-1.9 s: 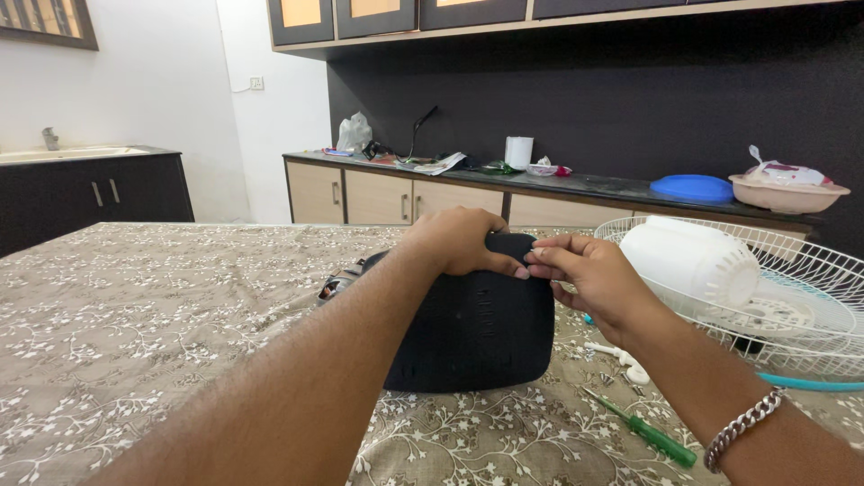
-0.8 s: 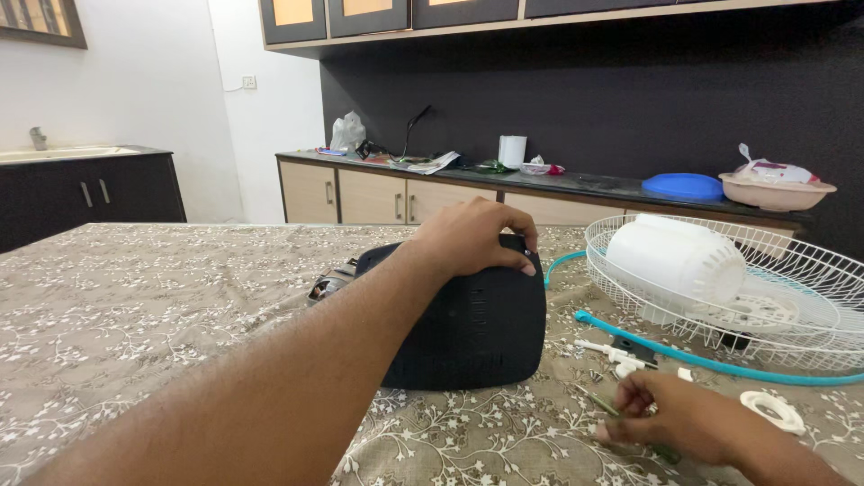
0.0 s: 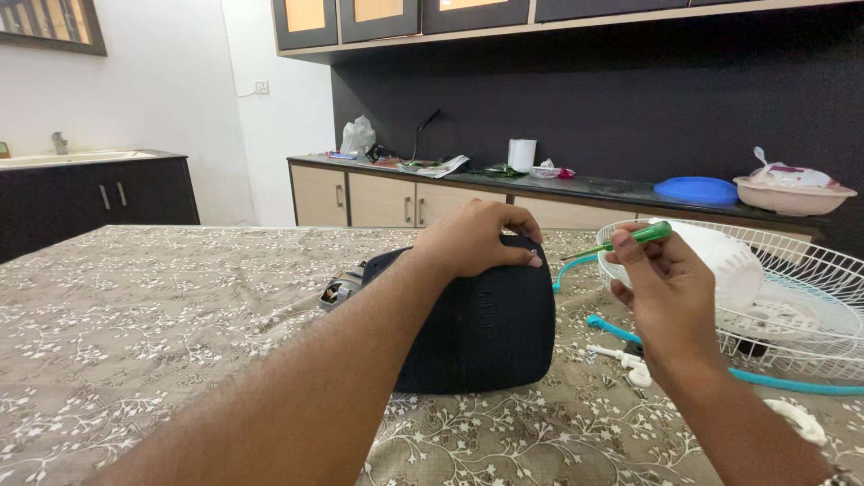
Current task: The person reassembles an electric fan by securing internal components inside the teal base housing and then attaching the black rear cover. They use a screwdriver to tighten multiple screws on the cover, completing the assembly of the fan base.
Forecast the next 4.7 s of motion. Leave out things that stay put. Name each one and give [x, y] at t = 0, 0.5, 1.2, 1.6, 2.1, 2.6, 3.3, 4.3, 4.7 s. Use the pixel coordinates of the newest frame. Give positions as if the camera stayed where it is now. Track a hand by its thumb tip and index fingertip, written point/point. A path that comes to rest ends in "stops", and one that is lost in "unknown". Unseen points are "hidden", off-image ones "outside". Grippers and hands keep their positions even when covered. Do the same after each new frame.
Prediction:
green screwdriver: [624, 242] [597, 255] [583, 270] [584, 270] [586, 266] [576, 252] [559, 256] [572, 249] [568, 244]
right hand: [622, 240]/[616, 242] [585, 263]/[586, 242] [570, 276]/[567, 259] [572, 275]/[567, 261] [573, 276]/[569, 254] [578, 266]/[584, 222] [568, 274]/[563, 240] [584, 266]/[582, 227] [581, 255]/[571, 220]

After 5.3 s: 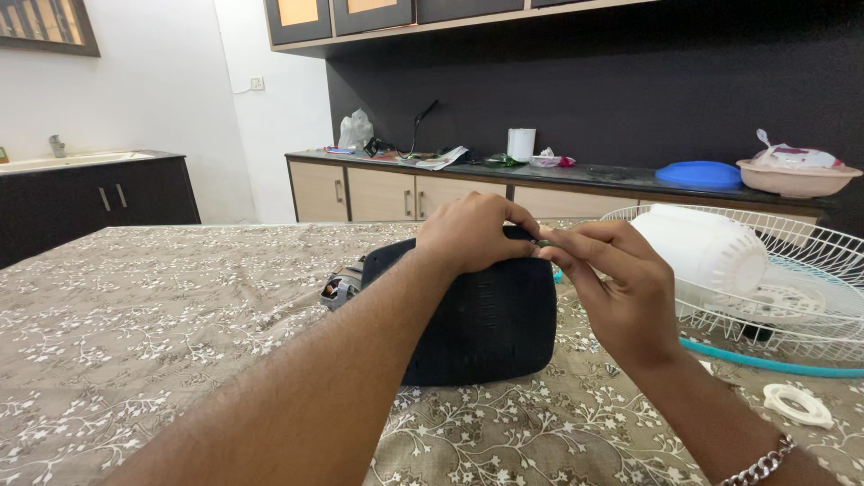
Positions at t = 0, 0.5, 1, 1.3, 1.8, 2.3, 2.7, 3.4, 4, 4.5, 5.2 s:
green screwdriver: [547, 243] [565, 240] [565, 242] [566, 239] [566, 238] [546, 242] [548, 242] [588, 215] [600, 313] [581, 332] [614, 259]
left hand: [540, 256]/[535, 234] [539, 258]/[536, 236] [539, 255]/[534, 238] [538, 255]/[535, 237] [536, 256]/[535, 239] [535, 256]/[536, 236] [537, 255]/[536, 228] [538, 258]/[539, 230] [537, 258]/[538, 229] [535, 259]/[538, 228] [384, 185]/[386, 178]
right hand: [555, 256]/[549, 232] [579, 252]/[567, 214] [573, 255]/[564, 210] [567, 253]/[563, 209] [573, 249]/[565, 212] [563, 255]/[550, 229] [568, 252]/[550, 228] [580, 214]/[585, 196] [582, 340]/[584, 331] [574, 346]/[573, 345] [571, 263]/[572, 266]

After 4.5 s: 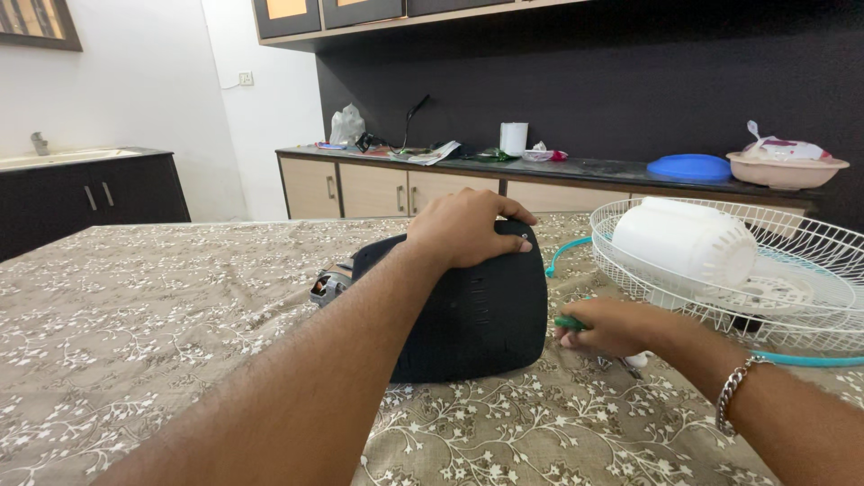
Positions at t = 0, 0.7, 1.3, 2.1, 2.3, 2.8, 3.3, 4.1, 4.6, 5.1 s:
green screwdriver: [574, 325] [606, 251] [437, 254] [402, 239] [410, 243] [428, 235] [432, 235] [410, 260] [409, 257] [401, 247]
small silver screw: hidden [559, 254] [391, 254] [361, 252] [366, 253] [371, 250] [371, 250] [371, 250] [371, 250] hidden
left hand: [527, 252]/[530, 221] [373, 179]/[375, 172] [363, 287]/[347, 253] [371, 291]/[355, 253] [367, 288]/[352, 254] [376, 265]/[356, 249] [372, 260]/[371, 238] [374, 258]/[370, 244] stops
right hand: [567, 339]/[566, 338] [563, 256]/[564, 259] [396, 259]/[391, 259] [364, 252]/[367, 254] [366, 257]/[389, 259] [437, 192]/[427, 234] [413, 246]/[415, 232] [407, 267]/[397, 250] [401, 266]/[394, 251] [390, 259]/[395, 234]

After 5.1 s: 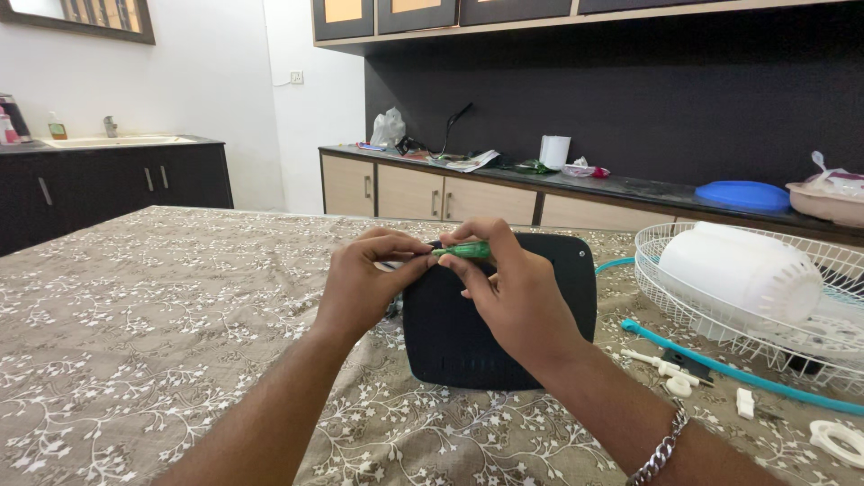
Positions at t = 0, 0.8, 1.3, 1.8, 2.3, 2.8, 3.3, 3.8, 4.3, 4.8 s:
green screwdriver: [463, 251] [428, 252] [433, 262] [437, 271] hidden hidden hidden hidden hidden hidden
right hand: [451, 262]/[458, 238] [442, 269]/[419, 217] [418, 278]/[393, 244] [415, 287]/[381, 264] [426, 279]/[408, 249] [427, 285]/[406, 246] [420, 296]/[397, 267] [425, 285]/[400, 252] [422, 284]/[391, 258] [432, 275]/[412, 248]

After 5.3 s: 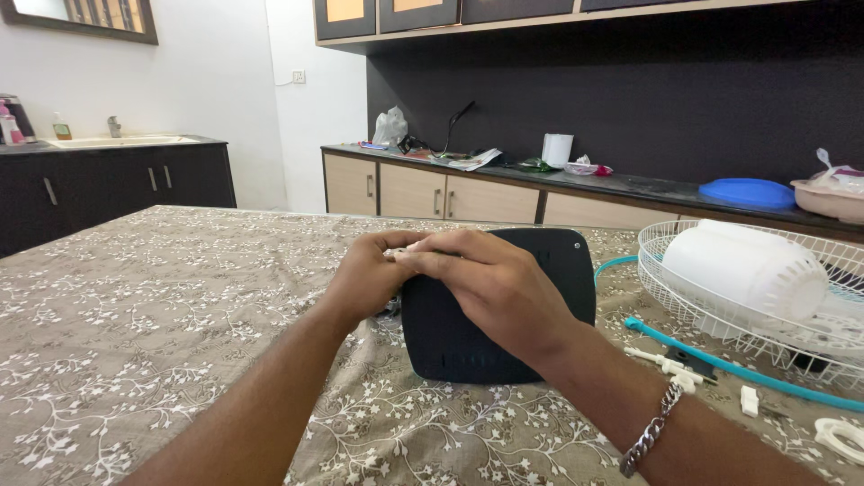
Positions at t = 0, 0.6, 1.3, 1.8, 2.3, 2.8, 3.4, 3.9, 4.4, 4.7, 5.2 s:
green screwdriver: hidden hidden [617, 262] [665, 344] [639, 352] [628, 338] [631, 338] [628, 340] [598, 364] [556, 353] [522, 350]
fan base with black cover: [497, 308] [495, 307] [499, 306] [499, 306] [499, 306] [499, 306] [497, 307] [496, 305] [509, 247] [478, 240] [454, 240]
small silver screw: [576, 246] [576, 246] [576, 246] [576, 246] [576, 246] [576, 246] [579, 248] [579, 248] [533, 157] [474, 146] [427, 150]
small silver screw: hidden hidden [425, 250] [425, 250] [425, 250] [425, 250] [421, 248] [419, 248] [419, 246] [391, 272] [370, 288]
small silver screw: hidden hidden hidden hidden hidden hidden [599, 333] [590, 326] [559, 351] [514, 346] [486, 345]
left hand: [422, 260]/[428, 246] [426, 265]/[430, 242] [359, 362]/[353, 327] unknown
right hand: [430, 274]/[403, 255] [421, 274]/[405, 247] [592, 250]/[583, 250] [630, 358]/[637, 355] [621, 369]/[626, 364] [623, 345]/[627, 348] [605, 333]/[598, 335] [603, 329]/[595, 325] [566, 357]/[567, 352] [526, 345]/[520, 342] [497, 347]/[490, 344]

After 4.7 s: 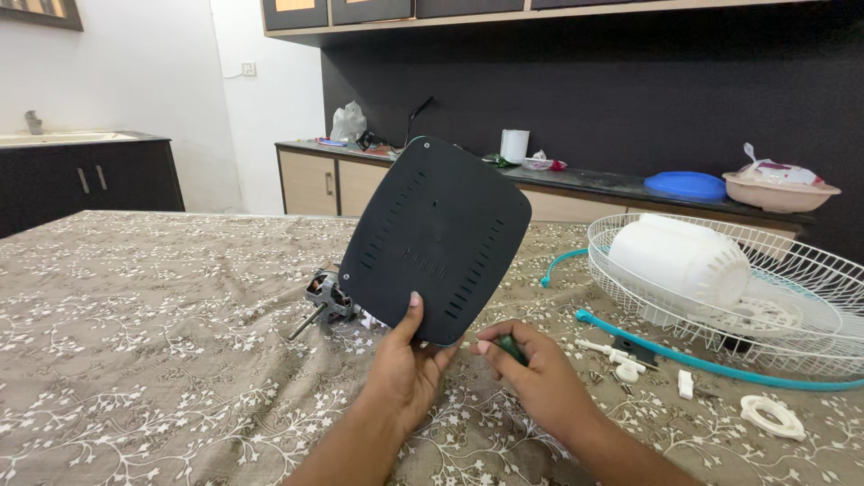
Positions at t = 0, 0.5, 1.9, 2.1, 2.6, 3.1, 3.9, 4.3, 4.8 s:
green screwdriver: [513, 351] [481, 349] [477, 344] [483, 342] [487, 344] [485, 355] [477, 343] [478, 352] [471, 354]
fan base with black cover: [435, 240] [410, 240] [445, 244] stops
small silver screw: [427, 144] [378, 149] [445, 152] [447, 153] [446, 150] [441, 148] [455, 149] stops
small silver screw: [346, 275] [323, 294] [357, 274] [359, 273] [357, 271] [354, 268] stops
small silver screw: [473, 346] [445, 346] [452, 345] [453, 343] [452, 341] hidden hidden hidden hidden
left hand: [410, 296]/[434, 299] [400, 296]/[427, 300] [429, 304]/[428, 293] [430, 305]/[428, 293] [428, 302]/[427, 292] stops
right hand: [483, 344]/[478, 341] [456, 347]/[449, 345] [459, 350]/[463, 346] [459, 345]/[459, 338] [458, 343]/[460, 345] [456, 351]/[456, 330] [453, 345]/[469, 340] stops

